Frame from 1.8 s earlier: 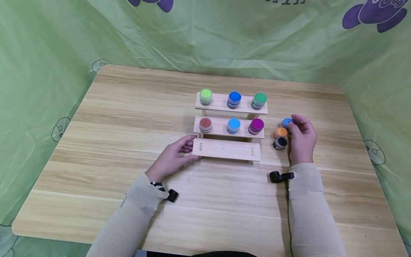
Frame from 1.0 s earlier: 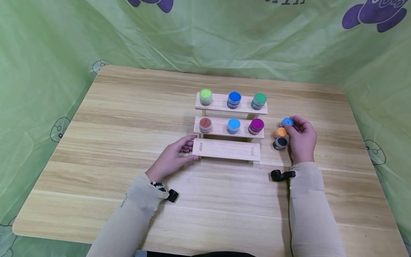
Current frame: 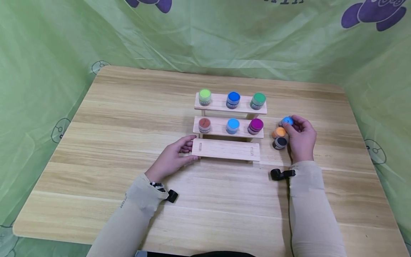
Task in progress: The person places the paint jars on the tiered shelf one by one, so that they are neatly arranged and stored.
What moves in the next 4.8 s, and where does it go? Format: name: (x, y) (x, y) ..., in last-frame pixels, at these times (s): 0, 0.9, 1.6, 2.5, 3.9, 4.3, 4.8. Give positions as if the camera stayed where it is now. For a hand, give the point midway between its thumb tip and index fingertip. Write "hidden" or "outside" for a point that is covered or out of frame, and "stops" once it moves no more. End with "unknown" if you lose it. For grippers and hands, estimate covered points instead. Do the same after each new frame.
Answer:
light blue paint jar: (287, 123) (298, 122) (299, 126) (294, 118) (264, 126) (253, 129) (241, 133)
right hand: (290, 117) (304, 117) (306, 121) (301, 114) (267, 122) (256, 126) (243, 132)

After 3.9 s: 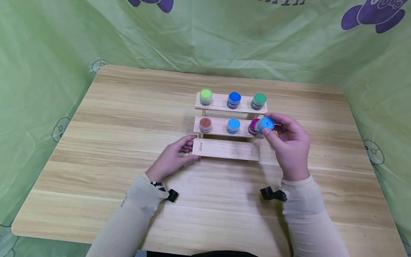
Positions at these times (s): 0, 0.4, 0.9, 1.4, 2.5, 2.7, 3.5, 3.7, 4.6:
light blue paint jar: (265, 126) (254, 129) (242, 133) (233, 136) (214, 146) (212, 147) (204, 148) stops
right hand: (268, 122) (257, 126) (244, 132) (235, 134) (214, 144) (211, 145) (202, 146) stops

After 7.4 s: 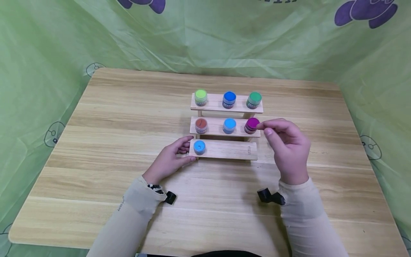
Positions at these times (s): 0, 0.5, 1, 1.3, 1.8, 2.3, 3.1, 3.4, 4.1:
right hand: (266, 126) (283, 118) (287, 114) (284, 114) (282, 116) (279, 119) (276, 125) stops

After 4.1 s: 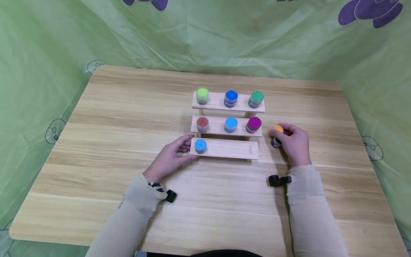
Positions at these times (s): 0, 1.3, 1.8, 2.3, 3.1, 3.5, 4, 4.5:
orange paint jar: (277, 131) (282, 127) (285, 124) (287, 121) (278, 125) (268, 128) (257, 133) (247, 138)
right hand: (276, 126) (283, 120) (285, 118) (286, 115) (277, 120) (267, 124) (255, 130) (244, 136)

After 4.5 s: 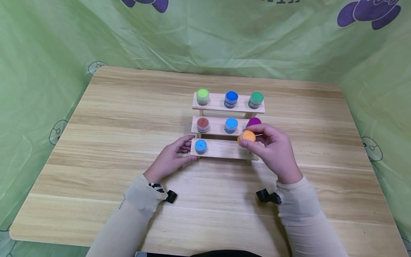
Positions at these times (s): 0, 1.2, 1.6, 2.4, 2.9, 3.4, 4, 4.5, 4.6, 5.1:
orange paint jar: (247, 138) (230, 147) (229, 148) stops
right hand: (244, 136) (227, 145) (225, 147) (224, 149) (223, 149) (224, 149) (226, 150) (239, 147) (243, 147) (261, 142)

